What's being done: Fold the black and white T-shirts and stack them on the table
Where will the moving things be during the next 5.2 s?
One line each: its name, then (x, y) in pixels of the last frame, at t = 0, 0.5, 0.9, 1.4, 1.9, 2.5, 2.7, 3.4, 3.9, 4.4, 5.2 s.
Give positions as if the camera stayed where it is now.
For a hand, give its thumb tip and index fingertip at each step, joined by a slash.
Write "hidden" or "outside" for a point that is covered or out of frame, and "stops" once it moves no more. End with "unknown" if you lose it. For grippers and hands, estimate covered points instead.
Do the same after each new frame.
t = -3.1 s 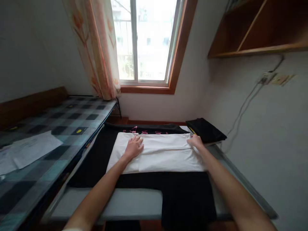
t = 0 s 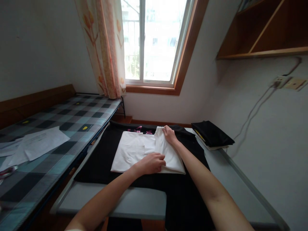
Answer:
white T-shirt: (149, 150) (148, 151) (149, 152) (151, 152) (149, 152) (151, 152) (151, 152) (149, 152) (151, 151) (165, 152) (164, 149)
left hand: (159, 167)/(164, 167) (158, 156)/(155, 156) (145, 148)/(144, 142) (148, 149)/(151, 144) (138, 143)/(137, 137) (149, 157)/(152, 147) (151, 162)/(155, 151) (126, 141)/(123, 143) (129, 141)/(125, 137) (144, 152)/(144, 146) (173, 168)/(174, 166)
right hand: (163, 129)/(162, 129) (156, 134)/(156, 132) (163, 139)/(162, 138) (166, 142)/(165, 141) (158, 144)/(158, 137) (172, 141)/(173, 142) (171, 142)/(173, 146) (168, 140)/(167, 141) (171, 141)/(171, 136) (185, 147)/(187, 144) (184, 148)/(187, 146)

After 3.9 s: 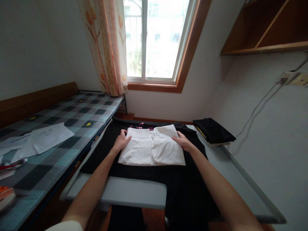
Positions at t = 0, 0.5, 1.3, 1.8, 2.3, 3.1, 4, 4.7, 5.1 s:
white T-shirt: (153, 146) (166, 148) (165, 145) (166, 146) (167, 146) (151, 145) (150, 145) (151, 145) (159, 139)
left hand: (131, 137)/(127, 133) (146, 147)/(145, 141) (174, 162)/(175, 161) (181, 158)/(180, 145) (152, 134)/(155, 136) (150, 135)/(150, 133) (142, 130)/(142, 129) (147, 128)/(144, 129) (143, 126)/(141, 123)
right hand: (171, 137)/(172, 132) (186, 143)/(188, 140) (185, 144)/(188, 142) (185, 144)/(188, 142) (184, 135)/(183, 134) (152, 149)/(152, 139) (156, 150)/(155, 144) (158, 154)/(160, 154) (173, 141)/(174, 137)

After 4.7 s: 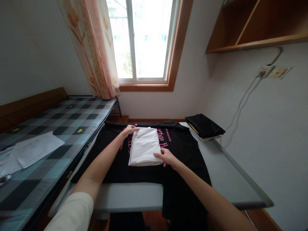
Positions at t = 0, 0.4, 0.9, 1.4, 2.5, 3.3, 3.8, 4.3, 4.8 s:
white T-shirt: (145, 146) (153, 139) (156, 142) (156, 142) (159, 142) (201, 115) (203, 118) (204, 121) (205, 123)
left hand: (141, 129)/(138, 130) (136, 128)/(134, 124) (142, 138)/(142, 133) (151, 141)/(153, 135) (172, 155)/(172, 154) (143, 136)/(143, 140) (144, 137)/(144, 140) (144, 138)/(144, 139) (139, 144)/(137, 137)
right hand: (153, 154)/(155, 153) (167, 140)/(167, 135) (168, 135)/(168, 130) (156, 146)/(158, 136) (172, 140)/(168, 142) (209, 109)/(205, 106) unknown

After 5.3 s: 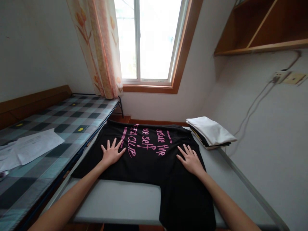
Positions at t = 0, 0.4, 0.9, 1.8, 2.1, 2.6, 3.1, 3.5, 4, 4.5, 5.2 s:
black T-shirt with pink lettering: (149, 154) (149, 143) stops
right hand: (177, 156)/(178, 147) (174, 144)/(175, 137) (174, 143)/(175, 136) (180, 145)/(181, 140) stops

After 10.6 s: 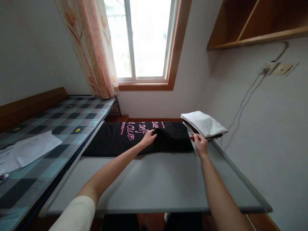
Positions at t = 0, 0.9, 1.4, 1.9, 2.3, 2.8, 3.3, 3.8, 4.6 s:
left hand: (161, 139)/(161, 137) (157, 153)/(158, 150) (152, 143)/(152, 143) (168, 151)/(172, 146) (158, 140)/(159, 136) (155, 137)/(153, 133) (157, 136)/(159, 131) (153, 135)/(155, 133) (155, 153)/(155, 149)
right hand: (193, 134)/(190, 134) (185, 140)/(183, 139) (184, 141)/(181, 138) (182, 141)/(179, 139) (183, 141)/(180, 139) (183, 141)/(181, 139) (183, 141)/(181, 139) (183, 140)/(182, 136) (187, 138)/(183, 138)

